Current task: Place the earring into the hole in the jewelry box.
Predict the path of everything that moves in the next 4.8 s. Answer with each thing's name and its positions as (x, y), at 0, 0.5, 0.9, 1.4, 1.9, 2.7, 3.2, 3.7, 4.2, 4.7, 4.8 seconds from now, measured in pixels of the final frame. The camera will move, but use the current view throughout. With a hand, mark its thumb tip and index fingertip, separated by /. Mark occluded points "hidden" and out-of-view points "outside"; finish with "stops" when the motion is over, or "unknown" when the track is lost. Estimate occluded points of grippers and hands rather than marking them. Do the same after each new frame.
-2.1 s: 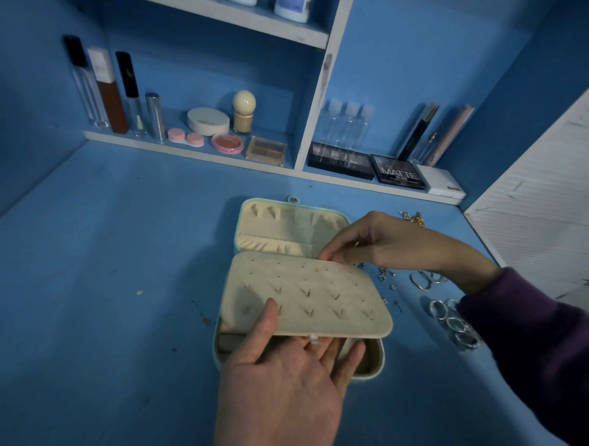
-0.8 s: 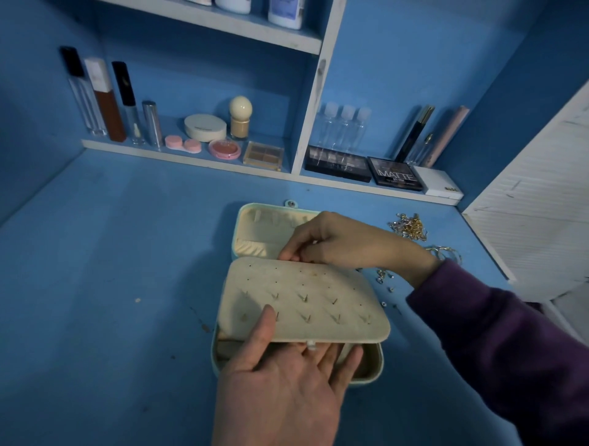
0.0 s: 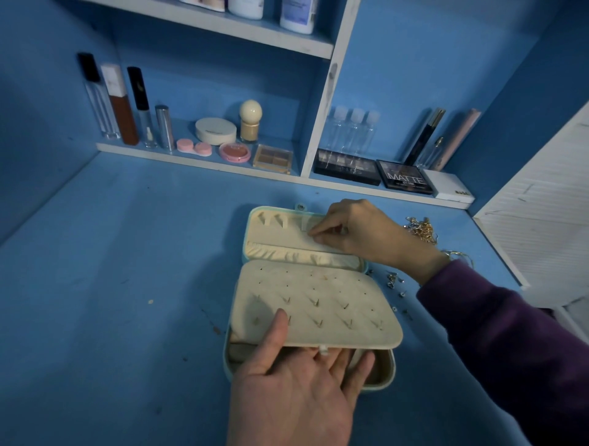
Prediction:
cream earring panel of the jewelry box: (314, 305) (314, 305) (313, 307) (312, 307) (312, 308) (312, 306) (322, 276) (321, 230) (312, 226) stops
left hand: (294, 309)/(362, 310) (293, 310)/(357, 304) (314, 334)/(361, 304) (300, 304)/(359, 307) (325, 337)/(363, 310) (292, 312)/(355, 309) (317, 274)/(364, 279) (319, 242)/(337, 238) (269, 204)/(280, 202) (259, 204)/(275, 194) (258, 206)/(276, 196)
right hand: (314, 238)/(305, 235) (325, 237)/(326, 238) (357, 301)/(346, 297) (349, 305)/(343, 300) (350, 308)/(339, 304) (348, 313)/(350, 315) (386, 251)/(362, 250) (386, 222)/(368, 213) (373, 215)/(355, 206) (404, 257)/(396, 256) (407, 267)/(398, 266)

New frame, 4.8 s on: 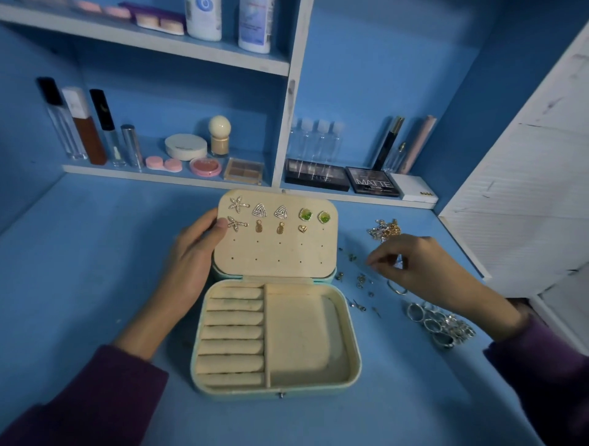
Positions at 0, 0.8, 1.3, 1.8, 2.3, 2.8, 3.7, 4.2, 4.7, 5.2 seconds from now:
gold heart stud earring: (362, 278) (364, 256) (349, 237) (329, 235) (324, 229) (323, 230) (325, 230) stops
right hand: (374, 268)/(366, 268) (370, 255)/(372, 258) (360, 249)/(349, 239) (331, 236)/(328, 238) (325, 228)/(331, 229) (336, 236)/(328, 233) (328, 222)/(344, 218) (366, 237)/(357, 238) (359, 246)/(346, 250) (361, 246)/(347, 248)

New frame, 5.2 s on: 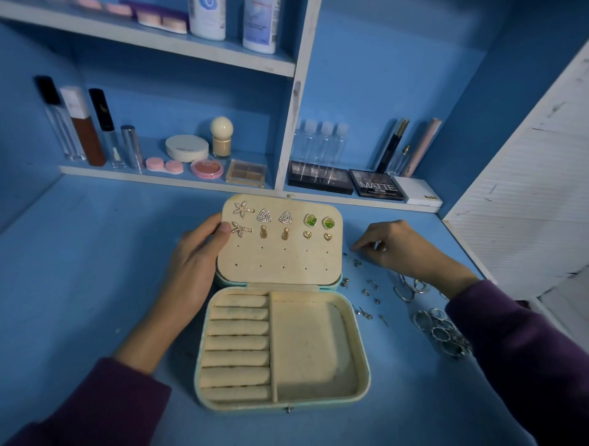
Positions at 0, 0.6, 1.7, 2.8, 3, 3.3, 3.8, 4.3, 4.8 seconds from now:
cream earring panel of the jewelry box: (281, 240) (281, 241) (281, 240) (287, 240) (288, 241) (289, 242) (297, 286) (291, 306) (290, 308)
left hand: (229, 221)/(246, 216) (228, 221)/(247, 217) (230, 222)/(248, 215) (336, 273)/(356, 260) (329, 260)/(359, 255) (323, 251)/(357, 248) (305, 246)/(369, 277) (309, 312)/(369, 300) (305, 317)/(363, 299)
right hand: (365, 250)/(351, 252) (366, 249)/(352, 252) (357, 241)/(352, 245) (354, 217)/(355, 223) (355, 222)/(356, 226) (358, 225)/(359, 230) (391, 280)/(386, 284) (350, 289)/(346, 291) (351, 296)/(345, 296)

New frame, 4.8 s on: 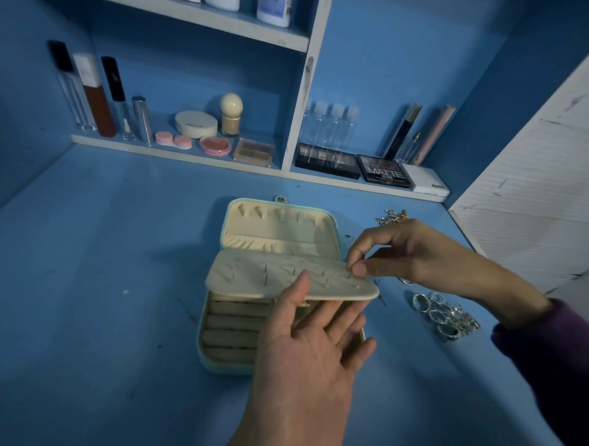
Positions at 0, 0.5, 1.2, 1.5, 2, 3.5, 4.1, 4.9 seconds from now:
left hand: (306, 281)/(364, 272) (304, 282)/(365, 274) (302, 282)/(360, 275) (303, 284)/(358, 275) (305, 287)/(358, 282) (315, 289)/(336, 277) (316, 283)/(343, 281) (311, 283)/(341, 281)
right hand: (352, 271)/(346, 270) (354, 272)/(345, 272) (355, 271)/(345, 276) (352, 279)/(342, 281) (350, 275)/(340, 276) (323, 281)/(319, 283) (359, 288)/(347, 289) (357, 297)/(354, 297)

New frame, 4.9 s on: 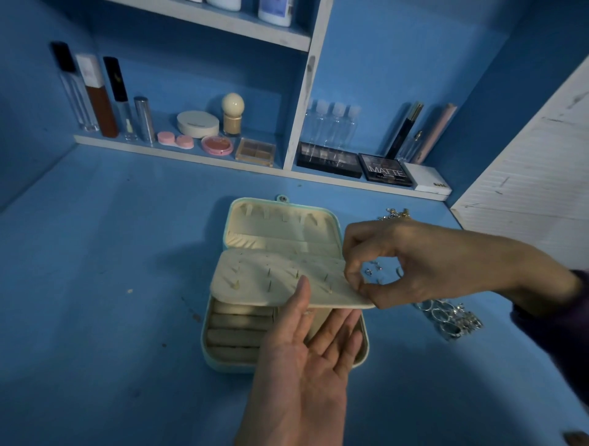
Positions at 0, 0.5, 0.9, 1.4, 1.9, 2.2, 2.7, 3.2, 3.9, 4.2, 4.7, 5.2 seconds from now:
cream earring panel of the jewelry box: (292, 279) (300, 242) (297, 218) (291, 216) (287, 217) (286, 218) (286, 218) stops
small silver stud earring: hidden hidden hidden hidden (370, 271) (370, 271) (370, 271) (369, 273) (276, 220) (262, 217) (261, 220) (248, 223)
left hand: (314, 281)/(344, 280) (308, 228)/(329, 245) (296, 212)/(327, 216) (224, 190)/(235, 170) (229, 201)/(233, 176) (228, 202)/(234, 179) (229, 202)/(234, 177) (230, 202)/(236, 179) (252, 214)/(258, 203) (260, 218)/(265, 211) (258, 219)/(261, 217) (234, 215)/(241, 182)
right hand: (360, 296)/(357, 295) (386, 250)/(375, 230) (369, 205)/(371, 200) (356, 205)/(356, 195) (373, 242)/(367, 242) (385, 268)/(380, 267) (376, 277)/(372, 274) (367, 269)/(365, 269) (274, 222)/(274, 224) (266, 220)/(264, 223) (265, 219)/(264, 219) (249, 220)/(248, 222)

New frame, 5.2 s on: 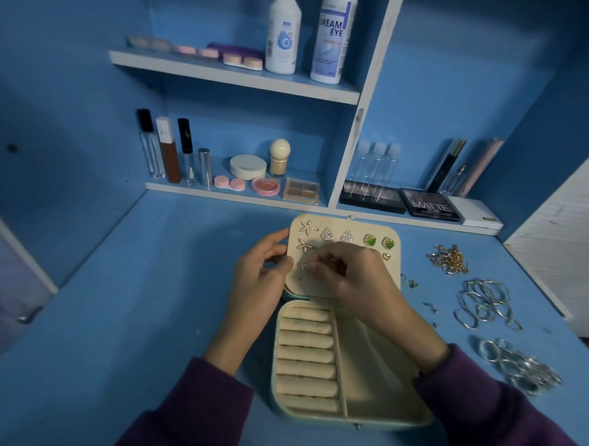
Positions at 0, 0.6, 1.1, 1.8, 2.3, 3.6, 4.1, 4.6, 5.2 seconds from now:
cream earring panel of the jewelry box: (343, 257) (344, 256) (345, 256) (343, 258) (343, 259) (343, 259) (343, 259) (348, 258) (364, 306)
small silver stud earring: (305, 267) (303, 263) (303, 261) (303, 263) (304, 263) (304, 263) (304, 263) (307, 265) (305, 288)
left hand: (291, 258)/(299, 227) (300, 260)/(302, 226) (302, 262)/(302, 226) (299, 262)/(300, 227) (301, 263)/(303, 228) (302, 262)/(303, 227) (302, 262)/(302, 228) (304, 264)/(303, 228) (297, 290)/(291, 285)
right hand: (306, 264)/(305, 266) (305, 259)/(304, 257) (307, 263)/(304, 257) (416, 241)/(405, 241) (427, 274)/(413, 274) (416, 271)/(405, 274) (413, 271)/(409, 274) (408, 232)/(402, 237) (317, 272)/(309, 275)

